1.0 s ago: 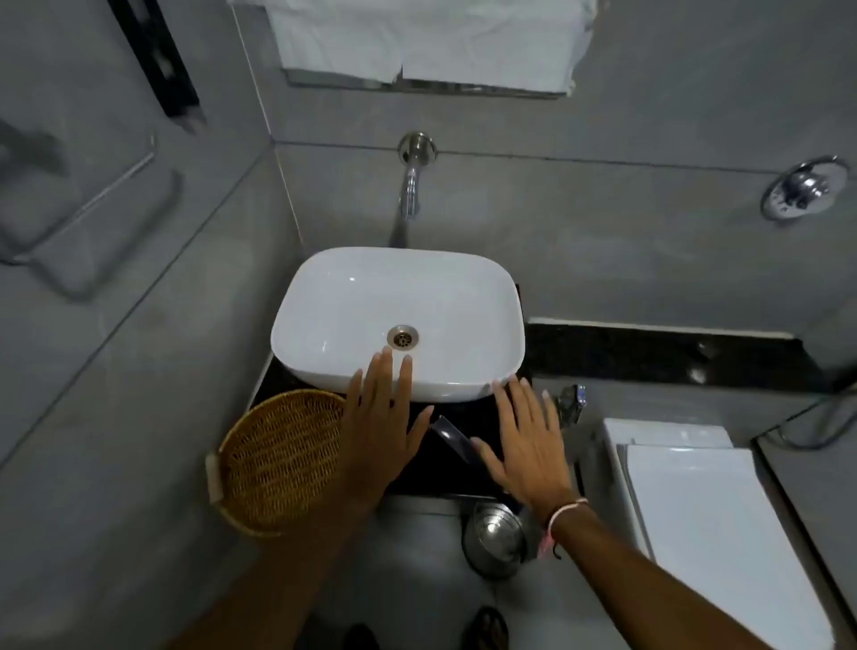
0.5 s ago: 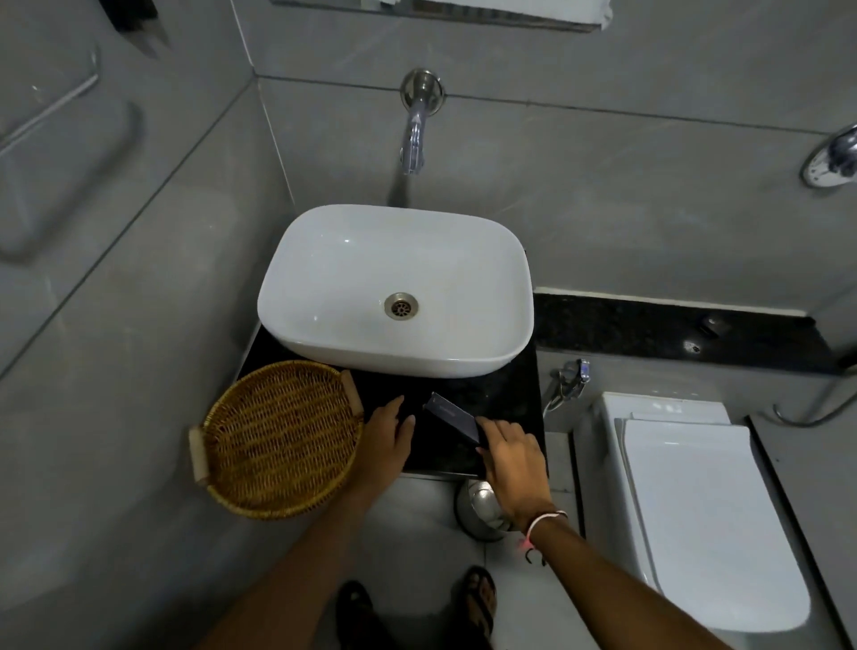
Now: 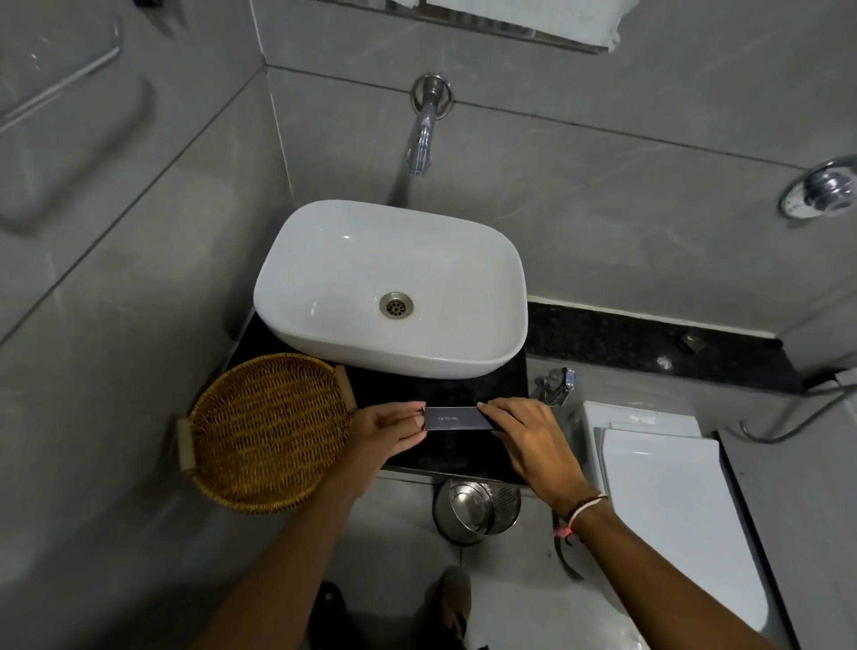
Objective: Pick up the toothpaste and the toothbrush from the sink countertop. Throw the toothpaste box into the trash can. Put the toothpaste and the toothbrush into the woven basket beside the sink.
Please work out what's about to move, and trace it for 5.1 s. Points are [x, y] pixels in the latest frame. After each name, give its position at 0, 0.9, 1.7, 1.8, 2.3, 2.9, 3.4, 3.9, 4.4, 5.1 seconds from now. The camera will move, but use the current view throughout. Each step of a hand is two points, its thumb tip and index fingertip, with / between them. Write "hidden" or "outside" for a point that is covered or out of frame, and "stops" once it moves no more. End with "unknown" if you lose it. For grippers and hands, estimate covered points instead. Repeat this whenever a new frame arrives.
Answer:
long dark toothpaste box: [465, 418] [474, 382] [530, 380] [550, 397] [580, 511] [508, 518] [488, 504] [488, 504] hidden hidden
white toothbrush: hidden hidden [433, 403] [445, 406] [495, 405] [506, 391] [509, 404] [514, 399] [395, 387] [284, 385]
small blue and white toothpaste tube: hidden [402, 417] [421, 419] [426, 420] [478, 414] [496, 402] [499, 414] [501, 409] [345, 404] [253, 420]
left hand: [423, 422]/[424, 406] [413, 401]/[425, 396] [419, 419]/[424, 412] [425, 416]/[432, 411] [477, 413]/[480, 404] [496, 398]/[496, 388] [500, 410]/[498, 400] [498, 402]/[498, 392] [350, 408]/[330, 375] [250, 402]/[247, 398]
right hand: [499, 433]/[485, 402] [502, 405]/[473, 366] [562, 405]/[530, 370] [589, 428]/[570, 391] [608, 555]/[605, 527] [522, 529]/[527, 502] [530, 526]/[544, 470] [539, 414]/[534, 379] [425, 422]/[442, 433] [309, 410]/[285, 420]

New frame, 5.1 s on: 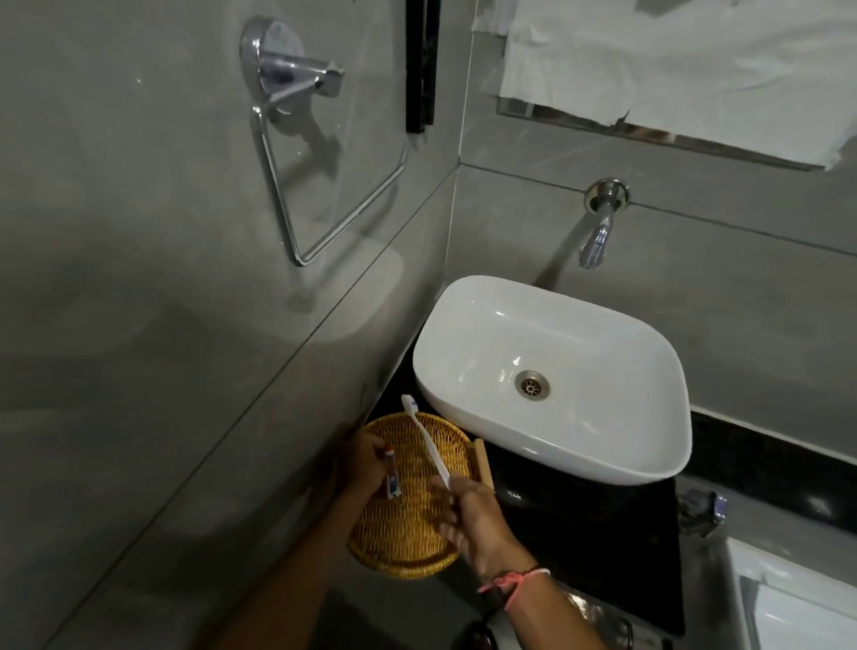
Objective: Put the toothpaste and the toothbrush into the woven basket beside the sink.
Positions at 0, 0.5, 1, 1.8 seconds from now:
right hand: [452, 482]/[428, 486] [427, 478]/[421, 470] stops

